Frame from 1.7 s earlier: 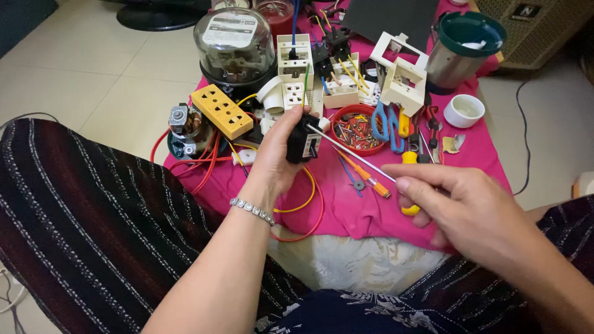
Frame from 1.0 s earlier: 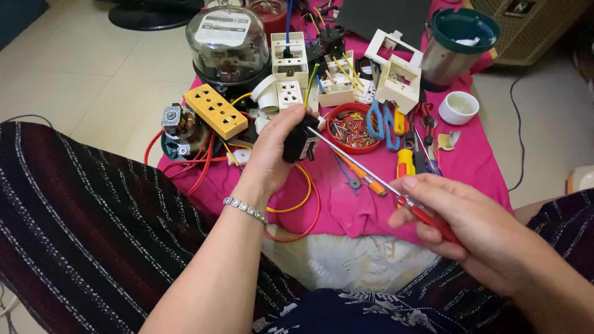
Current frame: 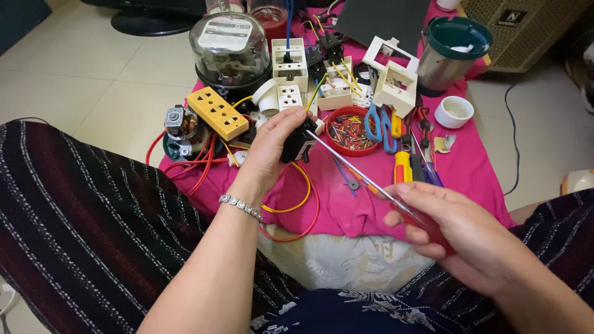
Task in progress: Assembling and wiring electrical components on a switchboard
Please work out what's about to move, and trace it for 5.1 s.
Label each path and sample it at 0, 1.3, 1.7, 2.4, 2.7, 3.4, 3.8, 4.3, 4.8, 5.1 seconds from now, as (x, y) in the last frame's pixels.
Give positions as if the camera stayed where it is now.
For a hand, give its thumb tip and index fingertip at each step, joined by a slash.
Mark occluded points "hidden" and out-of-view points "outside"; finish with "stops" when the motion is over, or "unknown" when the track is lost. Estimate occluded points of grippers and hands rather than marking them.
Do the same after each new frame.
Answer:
black circuit breaker: (299, 142) (296, 141) (295, 140) (298, 137) (291, 134) (290, 134) (288, 131) (291, 132) (291, 133) (295, 137)
long red-handled screwdriver: (381, 191) (374, 195) (372, 196) (369, 193) (354, 194) (349, 199) (345, 198) (349, 200) (351, 199) (356, 204)
short green-yellow wire: (316, 92) (317, 94) (318, 92) (312, 99) (303, 99) (297, 99) (295, 101) (296, 103) (296, 103) (303, 108)
left hand: (298, 114)/(311, 118) (298, 114)/(310, 116) (298, 110)/(311, 115) (308, 118)/(311, 112) (299, 116)/(301, 112) (295, 115)/(300, 111) (293, 115)/(297, 109) (295, 120)/(303, 111) (295, 117)/(302, 110) (300, 123)/(307, 114)
right hand: (407, 187)/(390, 197) (380, 211)/(369, 204) (394, 196)/(365, 202) (367, 208)/(363, 197) (356, 213)/(353, 191) (357, 198)/(332, 191) (353, 203)/(337, 188) (360, 194)/(329, 184) (371, 193)/(331, 183) (375, 201)/(338, 189)

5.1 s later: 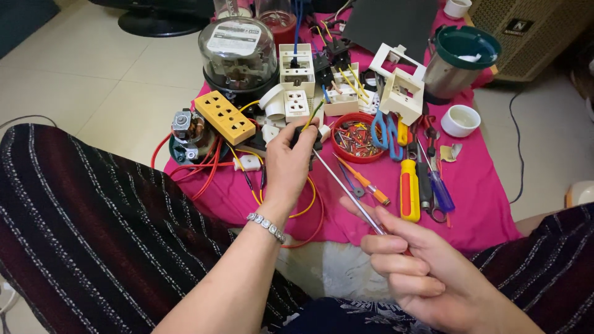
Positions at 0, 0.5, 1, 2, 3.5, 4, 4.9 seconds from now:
black circuit breaker: (304, 144) (304, 144) (299, 144) (304, 144) (306, 126) (306, 131) (295, 146)
long red-handled screwdriver: (367, 215) (365, 216) (363, 210) (364, 205) (361, 212) (366, 211) (363, 179)
short green-yellow wire: (313, 115) (307, 112) (289, 103) (284, 100) (303, 103) (313, 112) (277, 104)
left hand: (310, 130)/(317, 121) (310, 129)/(316, 122) (293, 121)/(303, 122) (291, 118)/(307, 119) (302, 120)/(317, 104) (309, 124)/(318, 110) (299, 118)/(299, 121)
right hand: (386, 213)/(348, 199) (381, 214)/(345, 203) (378, 207)/(344, 202) (375, 205)/(348, 197) (360, 232)/(349, 226) (365, 217)/(361, 219) (355, 192)/(358, 191)

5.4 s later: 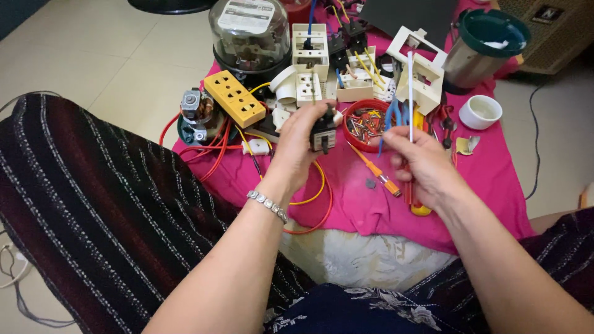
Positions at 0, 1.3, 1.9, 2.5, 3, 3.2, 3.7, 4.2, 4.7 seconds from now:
black circuit breaker: (322, 132) (356, 140) (356, 139) (355, 141) (361, 148) (362, 150) (362, 154) (360, 154) (328, 130)
long red-handled screwdriver: (411, 135) (456, 101) (449, 96) (441, 93) (429, 95) (417, 94) (411, 95) (415, 92) (392, 155)
short green-yellow wire: (313, 91) (373, 117) (373, 115) (374, 117) (379, 122) (379, 118) (380, 114) (376, 109) (320, 86)
short blue wire: (386, 128) (419, 109) (414, 111) (410, 112) (407, 110) (402, 110) (397, 112) (399, 109) (340, 79)
left hand: (324, 103)/(332, 100) (364, 153)/(371, 129) (364, 152)/(370, 131) (364, 154)/(372, 133) (367, 158)/(373, 143) (370, 155)/(380, 136) (372, 152)/(378, 140) (377, 149)/(373, 131) (349, 125)/(332, 108)
right hand: (385, 135)/(389, 135) (416, 108)/(412, 102) (408, 111)/(407, 104) (404, 115)/(403, 108) (403, 116)/(399, 109) (397, 119)/(393, 111) (391, 121)/(391, 114) (394, 117)/(392, 110) (391, 178)/(384, 142)

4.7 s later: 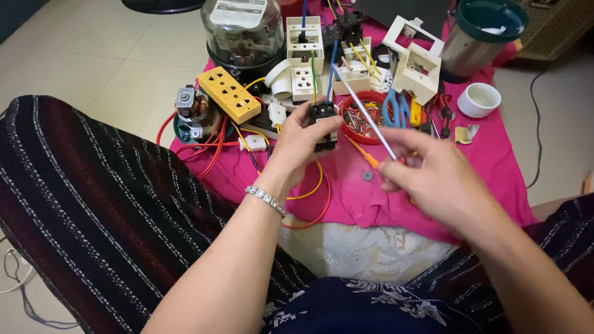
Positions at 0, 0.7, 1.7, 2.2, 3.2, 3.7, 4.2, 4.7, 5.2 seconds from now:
black circuit breaker: (324, 125) (320, 127) (321, 123) (321, 117) (322, 115) stops
long red-handled screwdriver: (388, 148) (414, 173) (416, 174) (410, 176) (417, 179) (411, 181) (405, 183) (414, 183) (411, 183)
left hand: (344, 120)/(327, 102) (335, 127)/(325, 98) (337, 129)/(329, 98) (336, 127)/(329, 95) (338, 127)/(332, 90) stops
right hand: (387, 171)/(380, 135) (414, 189)/(408, 174) (411, 191)/(410, 173) (413, 183)/(406, 187) (410, 191)/(414, 183) (409, 192)/(402, 180) (403, 190)/(389, 186) (425, 175)/(412, 185) (426, 178)/(388, 181)

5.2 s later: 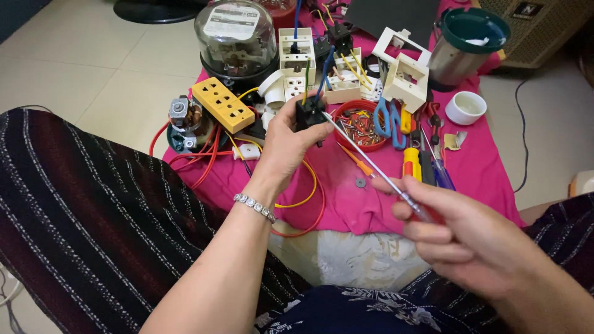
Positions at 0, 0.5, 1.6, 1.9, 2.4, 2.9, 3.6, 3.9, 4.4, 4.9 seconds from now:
black circuit breaker: (311, 119) (310, 121) (308, 118) (299, 124) (310, 130) (347, 173) (322, 149) (322, 145) (321, 129) (318, 117)
long red-handled screwdriver: (394, 186) (387, 184) (395, 186) (388, 167) (346, 172) (337, 185) stops
short green-yellow wire: (306, 82) (308, 85) (302, 82) (272, 80) (293, 84) (365, 128) (312, 111) (298, 109) (281, 98) (269, 128)
short blue wire: (325, 74) (326, 80) (319, 72) (286, 72) (307, 78) (379, 134) (325, 101) (309, 102) (292, 90) (265, 113)
short red wire: (445, 176) (445, 176) (445, 176) (445, 176) (445, 176) (445, 176) (445, 176) (446, 170) (392, 148) (373, 170)
left hand: (328, 129)/(321, 94) (326, 132)/(320, 98) (326, 129)/(316, 92) (306, 116)/(290, 91) (322, 115)/(309, 100) (369, 173)/(366, 150) (316, 127)/(329, 133) (314, 127)/(324, 131) (313, 106)/(301, 116) (320, 114)/(298, 104)
right hand: (414, 181)/(377, 185) (389, 191)/(367, 189) (412, 168)/(361, 166) (390, 156)/(362, 169) (348, 182)/(349, 151) (375, 129)/(374, 133) (452, 158)/(463, 166) (444, 161)/(451, 171) (396, 145)/(400, 133) (383, 153)/(379, 144)

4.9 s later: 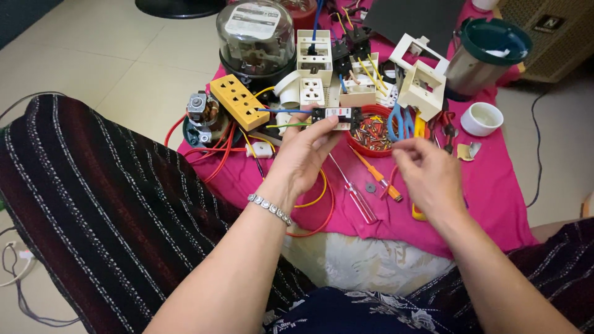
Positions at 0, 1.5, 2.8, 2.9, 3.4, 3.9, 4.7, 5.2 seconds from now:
black circuit breaker: (337, 118) (322, 132) (326, 121) (325, 123) (328, 126) (321, 123) stops
long red-handled screwdriver: (346, 182) (360, 179) (407, 190) (406, 188) (415, 184) stops
short green-yellow wire: (288, 125) (315, 179) hidden hidden hidden hidden hidden hidden
short blue wire: (285, 110) (301, 182) hidden hidden hidden hidden hidden hidden
short red wire: (394, 172) (402, 157) (399, 170) stops
left hand: (340, 115)/(317, 104) (339, 133)/(321, 126) (336, 144)/(325, 110) (335, 146)/(327, 113) (335, 148)/(327, 113) (330, 147)/(321, 114) (327, 150)/(321, 115) (328, 152)/(321, 120)
right hand: (399, 157)/(394, 148) (360, 196)/(361, 183) (415, 186)/(382, 184) (414, 188)/(384, 189) (413, 191)/(404, 173) (426, 191)/(407, 190) (410, 200)/(407, 173) (425, 187)/(412, 176)

